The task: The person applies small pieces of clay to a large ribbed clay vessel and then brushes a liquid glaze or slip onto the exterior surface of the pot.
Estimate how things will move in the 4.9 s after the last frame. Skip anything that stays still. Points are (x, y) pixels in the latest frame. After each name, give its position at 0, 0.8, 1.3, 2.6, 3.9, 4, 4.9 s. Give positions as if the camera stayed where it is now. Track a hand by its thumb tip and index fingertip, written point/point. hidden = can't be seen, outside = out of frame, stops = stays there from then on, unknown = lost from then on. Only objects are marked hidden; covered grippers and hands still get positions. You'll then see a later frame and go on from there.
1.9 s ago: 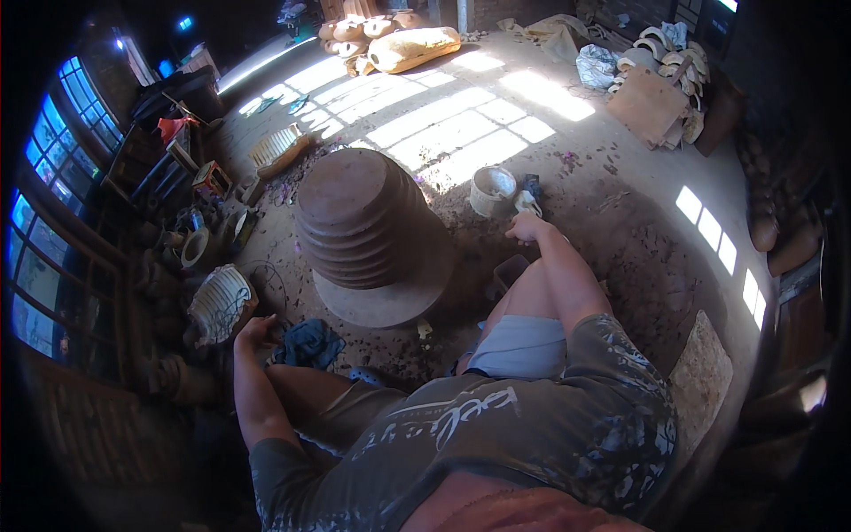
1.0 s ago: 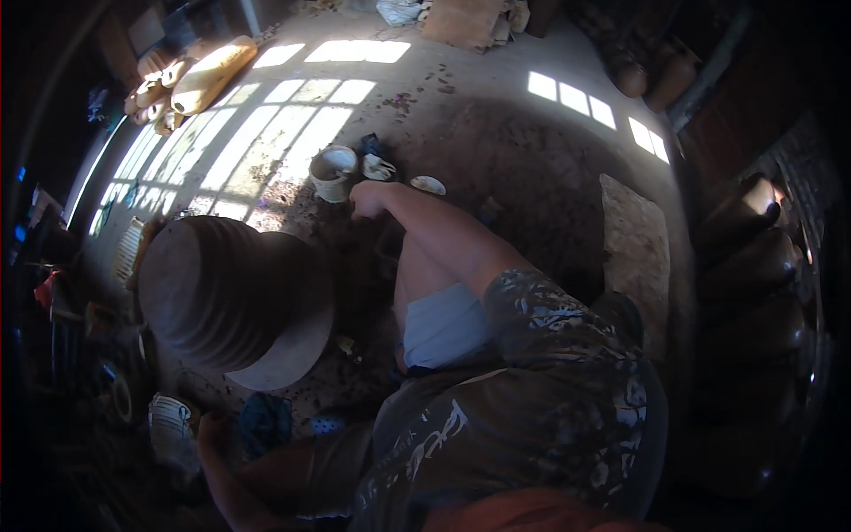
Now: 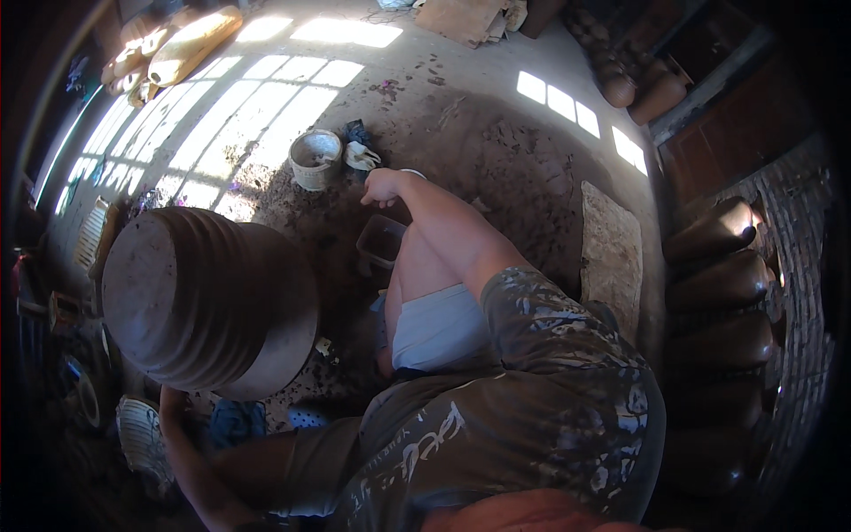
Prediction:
round pottery wheel: (273, 323) (273, 323) (273, 323) (271, 321) (286, 318) (294, 323) (262, 352)
blue-handled paintbrush: (477, 206) (477, 206) (477, 206) hidden (583, 342) (599, 331) (605, 255)
left hand: (191, 382)/(192, 382) (118, 405)/(117, 363) (264, 418)/(228, 391) (334, 383)/(303, 358) (309, 366)/(274, 341) (328, 356)/(302, 328) (312, 348)/(293, 340)
right hand: (363, 204)/(369, 200) (216, 336)/(183, 300) (509, 177)/(517, 162) (467, 206)/(462, 194) (589, 334)/(597, 337) (603, 329)/(613, 327) (620, 251)/(616, 254)

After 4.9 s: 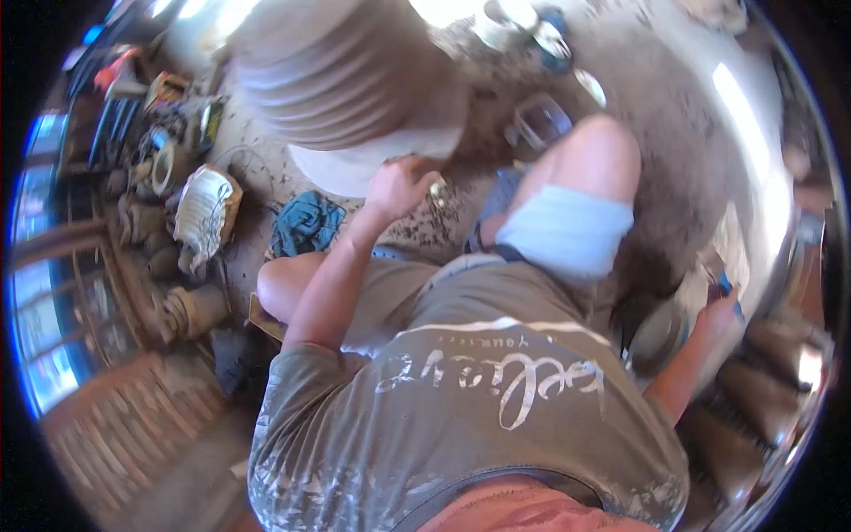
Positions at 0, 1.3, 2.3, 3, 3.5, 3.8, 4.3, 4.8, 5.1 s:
large ribbed clay pot: (339, 73) (339, 73) (369, 58) (357, 66) (340, 57) (340, 57) (350, 48) (368, 46) (364, 43)
round pottery wheel: (386, 149) (370, 153) (387, 155) (387, 155) (393, 141) (390, 134) (400, 128) (403, 126) (405, 123)
blue-handled paintbrush: (719, 279) outside hidden hidden outside outside outside outside outside
left hand: (433, 173)/(417, 159) (338, 156)/(321, 174) (306, 115)/(311, 112) (268, 112)/(294, 81) (293, 136)/(293, 152) (314, 153)/(328, 164) (325, 174)/(346, 170) (348, 165)/(372, 171) (377, 161)/(398, 167)
right hand: (733, 287)/(727, 287) outside (446, 19)/(433, 19) (431, 28)/(418, 26) outside outside outside outside outside

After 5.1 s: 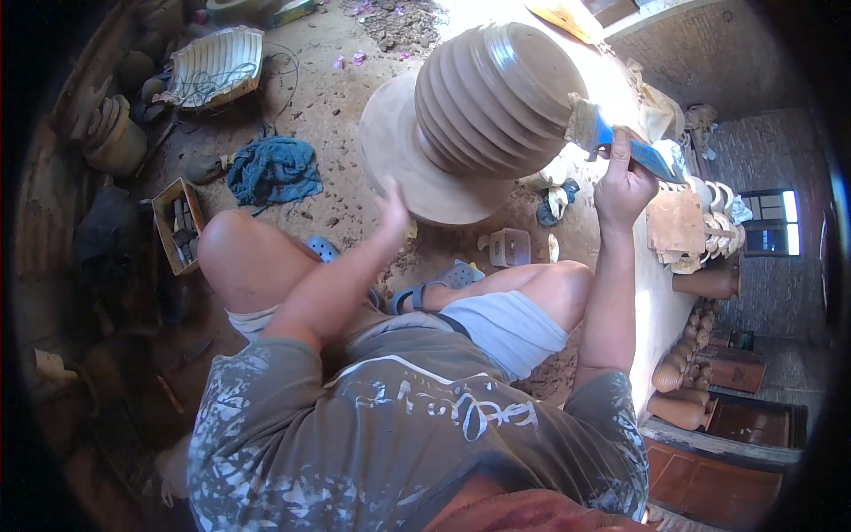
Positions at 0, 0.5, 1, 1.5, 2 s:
large ribbed clay pot: (499, 100) (489, 97) (489, 93) (476, 88) (460, 67)
round pottery wheel: (428, 166) (424, 167) (419, 162) (412, 161) (393, 149)
blue-handled paintbrush: (618, 137) (617, 116) (604, 75) (575, 42) outside
left hand: (392, 175)/(389, 192) (369, 156)/(376, 178) (357, 151)/(353, 169) (357, 161)/(360, 170) (381, 185)/(361, 184)
right hand: (618, 133)/(612, 129) (614, 106)/(612, 102) (590, 63)/(593, 63) (564, 19)/(567, 31) outside

